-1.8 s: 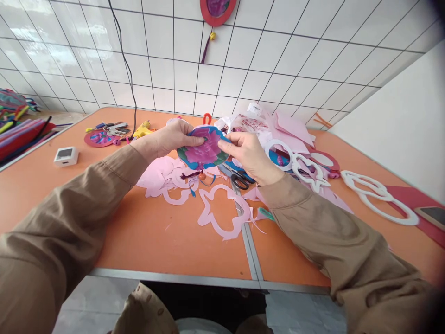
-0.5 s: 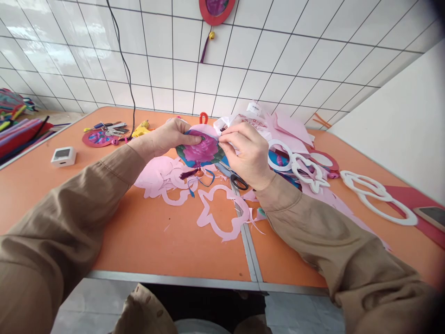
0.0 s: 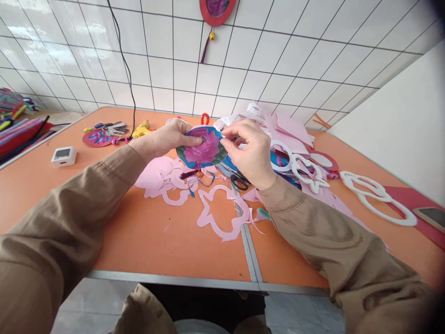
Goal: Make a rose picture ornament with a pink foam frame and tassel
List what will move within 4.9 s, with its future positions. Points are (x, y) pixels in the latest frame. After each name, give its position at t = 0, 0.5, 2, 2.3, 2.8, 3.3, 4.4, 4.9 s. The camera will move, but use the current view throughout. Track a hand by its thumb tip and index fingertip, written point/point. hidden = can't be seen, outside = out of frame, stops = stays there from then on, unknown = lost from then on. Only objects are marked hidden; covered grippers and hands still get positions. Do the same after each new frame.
round blue fabric with pink rose print: (203, 148) (205, 152) (208, 150) (207, 150) (211, 154) (221, 147) (219, 138) (222, 146)
pink foam disc with red loop and tassel: (203, 142) (205, 147) (208, 147) (207, 146) (179, 160) (187, 173) stops
right hand: (223, 138)/(221, 140) (207, 149)/(213, 147) (215, 139)/(222, 146) (218, 143)/(227, 151) (213, 142)/(230, 151) (220, 132)/(229, 143) (227, 122)/(229, 141) (219, 143)/(236, 149)

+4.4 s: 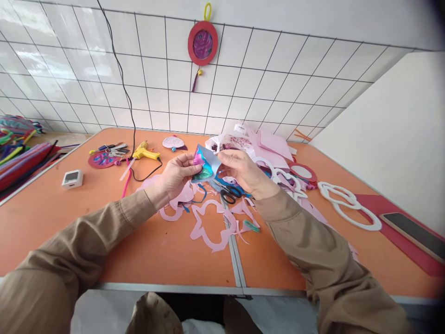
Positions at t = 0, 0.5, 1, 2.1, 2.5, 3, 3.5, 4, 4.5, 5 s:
round blue fabric with pink rose print: (207, 164) (209, 171) (210, 175) (208, 164) (210, 163) (208, 168) (205, 164) (201, 167) (192, 162) (195, 164)
left hand: (206, 167)/(201, 158) (210, 161)/(211, 166) (211, 163)/(205, 172) (211, 164)/(209, 171) (204, 150)/(209, 180) (208, 160)/(204, 178) (209, 162)/(206, 174) (215, 171)/(207, 182) (209, 164)/(199, 173) (203, 164)/(198, 168)
right hand: (210, 156)/(215, 166) (207, 168)/(221, 172) (206, 170)/(219, 175) (211, 163)/(214, 173) (214, 163)/(208, 169) (213, 168)/(208, 175) (207, 163)/(209, 173) (210, 165)/(205, 163) (199, 166)/(206, 172) (213, 167)/(214, 168)

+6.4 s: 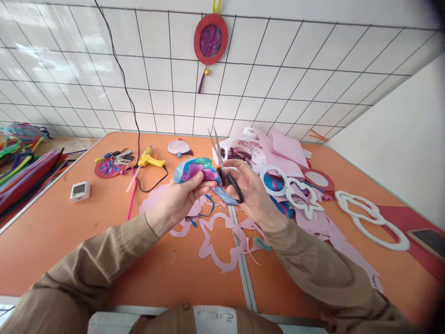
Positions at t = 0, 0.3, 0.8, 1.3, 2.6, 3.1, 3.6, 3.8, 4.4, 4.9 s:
round blue fabric with pink rose print: (197, 172) (202, 176) (201, 178) (194, 168) (186, 160) (185, 160) (185, 159) (184, 160) (185, 161) (191, 165)
black-handled scissors: (222, 171) (230, 172) (231, 173) (230, 170) (224, 189) stops
left hand: (203, 171)/(204, 172) (210, 179)/(213, 181) (206, 180)/(210, 179) (207, 171)/(205, 171) (197, 162)/(197, 165) (199, 163)/(192, 168) (197, 162)/(192, 170) (197, 162)/(193, 167) (197, 157)/(189, 168) (202, 162)/(197, 175)
right hand: (215, 190)/(222, 167) (213, 189)/(223, 166) (213, 187)/(223, 172) (217, 188)/(221, 172) (217, 199)/(210, 188) (218, 199)/(211, 191) (216, 200)/(215, 199) (214, 200)/(215, 200) (215, 201)/(213, 198) (216, 198)/(215, 195)

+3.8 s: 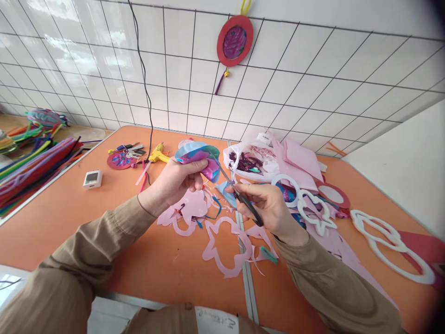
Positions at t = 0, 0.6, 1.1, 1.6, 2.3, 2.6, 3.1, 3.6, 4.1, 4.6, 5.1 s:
round blue fabric with pink rose print: (200, 159) (200, 160) (207, 164) (211, 166) (215, 174) (215, 172) (224, 183) (223, 186) (219, 180) (229, 186) (224, 189)
black-handled scissors: (236, 193) (236, 192) (237, 190) (233, 193) (235, 195) (258, 172) (260, 177) (259, 175) (263, 170) (261, 176) (274, 165)
left hand: (212, 162)/(207, 167) (212, 156)/(203, 167) (219, 162)/(211, 175) (217, 164)/(220, 180) (220, 169)/(214, 203) (219, 171)/(210, 195) (227, 184)/(213, 202) (226, 183)/(216, 196) (222, 178)/(220, 181) (226, 176)/(230, 180) (228, 189)/(221, 189)
right hand: (228, 203)/(226, 202) (228, 204)/(224, 200) (230, 200)/(227, 197) (223, 202)/(220, 197) (225, 201)/(222, 195) (239, 189)/(245, 167) (233, 187)/(246, 175) (234, 189)/(249, 171) (247, 183)/(248, 170) (238, 190)/(250, 176) (249, 185)/(256, 166)

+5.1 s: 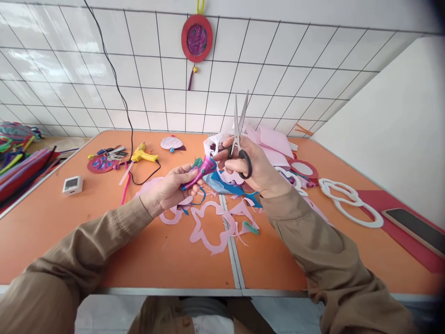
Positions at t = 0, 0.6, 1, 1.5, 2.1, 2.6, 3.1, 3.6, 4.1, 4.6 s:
round blue fabric with pink rose print: (199, 173) (198, 173) (198, 177) (189, 193) (188, 202) (186, 206) stops
black-handled scissors: (236, 143) (220, 156) (223, 156) (221, 169) (217, 193) (214, 204) (211, 208) stops
left hand: (203, 172)/(198, 174) (192, 168)/(198, 172) (196, 157)/(203, 165) (195, 186)/(189, 185) (188, 195)/(185, 194) (188, 198)/(185, 201) (187, 196)/(183, 196) (189, 197)/(183, 200) stops
right hand: (218, 164)/(223, 147) (199, 175)/(203, 152) (210, 177)/(207, 159) (216, 180)/(213, 172) (212, 207)/(207, 195) (214, 220)/(203, 208) (212, 224)/(205, 215) (212, 226)/(206, 216) (210, 222)/(207, 215) (207, 222)/(208, 215)

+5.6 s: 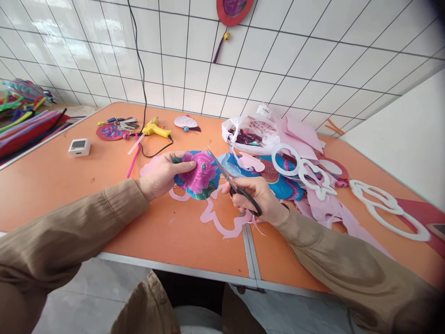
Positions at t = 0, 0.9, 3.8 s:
black-handled scissors: (232, 185) (231, 184) (227, 194)
left hand: (204, 166)/(196, 168) (199, 159)/(194, 160) unknown
right hand: (224, 197)/(224, 196) (223, 198)/(225, 197) (223, 211)/(225, 210)

